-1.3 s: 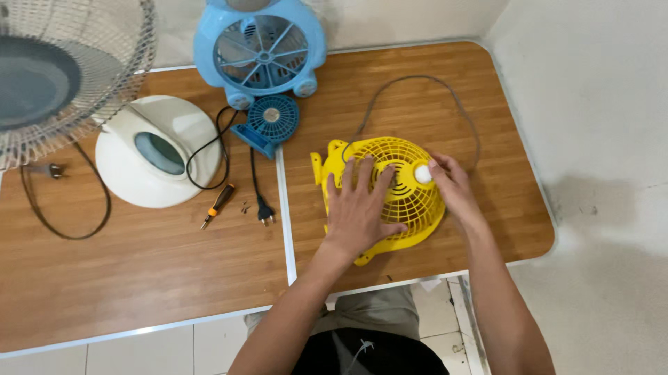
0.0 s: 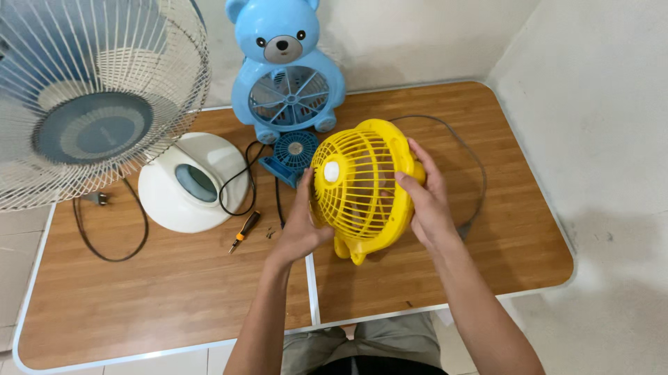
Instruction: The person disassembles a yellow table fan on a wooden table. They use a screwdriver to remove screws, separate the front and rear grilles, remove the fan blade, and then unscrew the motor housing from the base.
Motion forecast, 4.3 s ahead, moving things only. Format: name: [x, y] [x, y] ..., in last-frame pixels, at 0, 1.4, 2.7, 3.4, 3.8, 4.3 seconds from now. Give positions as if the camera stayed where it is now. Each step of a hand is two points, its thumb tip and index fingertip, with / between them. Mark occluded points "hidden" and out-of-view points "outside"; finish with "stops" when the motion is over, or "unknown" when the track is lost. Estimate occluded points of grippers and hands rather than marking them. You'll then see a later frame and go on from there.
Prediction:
yellow fan body with rear grille: [353, 187] [326, 173] stops
yellow front grille: [397, 182] [394, 175] [415, 172] [445, 189] [442, 195] [437, 181]
gray power cord: [454, 132] [454, 132] [454, 132] [454, 132] [454, 132] [453, 96]
left hand: [333, 227]/[308, 168] [344, 201]/[303, 149] [398, 222]/[400, 196] [410, 210]/[427, 182] [415, 209]/[428, 194] [411, 200]/[418, 186]
right hand: [399, 176]/[407, 143] [428, 161]/[437, 139] [456, 169]/[471, 144] [481, 150]/[468, 142] [467, 163]/[457, 158] [487, 177]/[486, 177]

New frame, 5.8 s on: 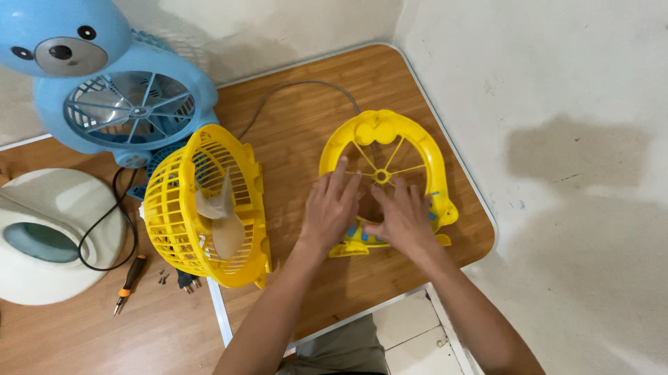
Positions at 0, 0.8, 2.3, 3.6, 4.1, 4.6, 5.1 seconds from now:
yellow fan body with rear grille: [206, 208] [206, 208] [198, 210] [214, 237] [227, 227] [223, 209] [210, 213]
yellow front grille: [382, 176] [415, 157] [386, 158] stops
translucent fan blade: [218, 211] [218, 211] [216, 203] [218, 243] [226, 223] [222, 204] [212, 206]
left hand: [351, 199]/[354, 176] [359, 234]/[351, 206] [272, 231]/[263, 220] [225, 251]/[178, 233] [235, 234]/[206, 220] [232, 215]/[207, 201] [241, 235]/[224, 215]
right hand: [365, 230]/[372, 188] [400, 209]/[405, 166] [284, 220]/[259, 181] [235, 237]/[235, 237] [243, 224]/[245, 220] [240, 203]/[241, 197] [295, 227]/[295, 218]

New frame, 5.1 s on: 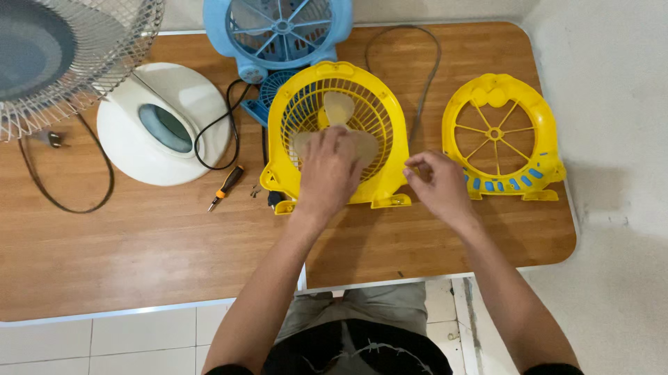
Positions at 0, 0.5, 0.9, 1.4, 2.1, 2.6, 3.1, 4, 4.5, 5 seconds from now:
orange and black screwdriver: [225, 187] [225, 187] [225, 187] [225, 187] [225, 187] [225, 187] [226, 182] [266, 153] [377, 186] [379, 193]
left hand: [359, 165]/[353, 140] [388, 211]/[396, 201] [389, 208]/[389, 201] [385, 210]/[387, 200] [382, 208]/[384, 202] [333, 191]/[335, 186] [227, 192]/[218, 170] [255, 170]/[249, 151] [382, 198]/[376, 181] [384, 204]/[382, 188]
right hand: [407, 172]/[408, 164] [396, 207]/[397, 192] [394, 207]/[400, 196] [389, 209]/[398, 198] [390, 208]/[399, 197] [342, 201]/[343, 181] [261, 196]/[251, 164] [315, 175]/[313, 153] [406, 185]/[410, 181] [403, 189]/[399, 190]

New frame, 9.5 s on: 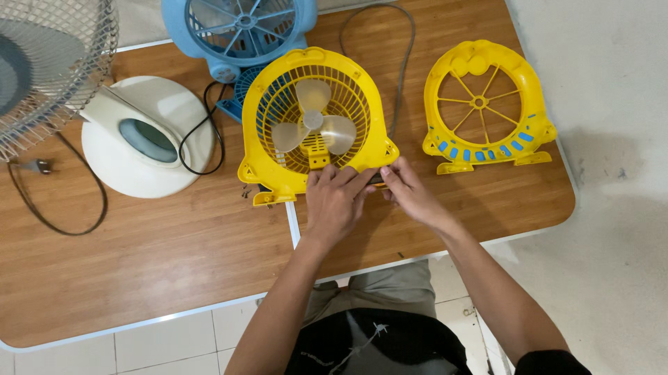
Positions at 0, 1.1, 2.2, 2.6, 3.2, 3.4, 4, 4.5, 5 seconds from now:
orange and black screwdriver: [374, 179] [376, 183] [378, 179] [378, 180] [378, 182] [379, 183] [379, 182] [359, 170] [315, 172]
left hand: [371, 189]/[373, 170] [375, 191]/[377, 173] [373, 190]/[373, 172] [374, 190]/[376, 172] [375, 189]/[378, 172] [374, 189]/[380, 172] [374, 190]/[379, 173] [358, 181]/[354, 161] [309, 185]/[299, 166]
right hand: [385, 171]/[382, 172] [385, 173]/[387, 177] [391, 171]/[385, 201] [388, 168]/[390, 200] [387, 171]/[383, 197] [388, 173]/[383, 196] [390, 170]/[392, 199] [388, 177]/[384, 197] [366, 181]/[381, 167]

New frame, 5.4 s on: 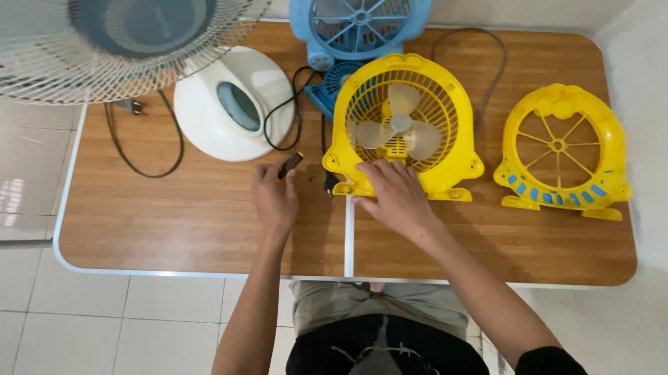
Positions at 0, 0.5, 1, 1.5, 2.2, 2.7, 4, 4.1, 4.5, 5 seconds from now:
yellow fan body with rear grille: [402, 128] [402, 128] [402, 128] [407, 141] [410, 152] [412, 151] [417, 154] [417, 154] [420, 147] [456, 139]
translucent fan blade: [401, 123] [401, 123] [401, 123] [407, 137] [408, 147] [409, 147] [415, 139] [409, 142] [380, 149] [419, 137]
orange and black screwdriver: [287, 168] [289, 175] [277, 189] stops
left hand: [293, 170]/[286, 157] [287, 180]/[280, 168] [312, 164]/[295, 140] [401, 163]/[390, 123] [406, 161]/[394, 145] [408, 161]/[398, 147] [414, 154]/[405, 132] [405, 155]/[398, 134] [376, 163]/[367, 137] [413, 152]/[406, 127]
right hand: [356, 202]/[361, 166] [358, 208]/[360, 175] [374, 193]/[380, 172] [416, 151]/[421, 131] [421, 155]/[423, 149] [425, 151]/[424, 150] [434, 140]/[443, 130] [426, 149]/[438, 132] [398, 186]/[412, 142] [434, 177]/[450, 133]

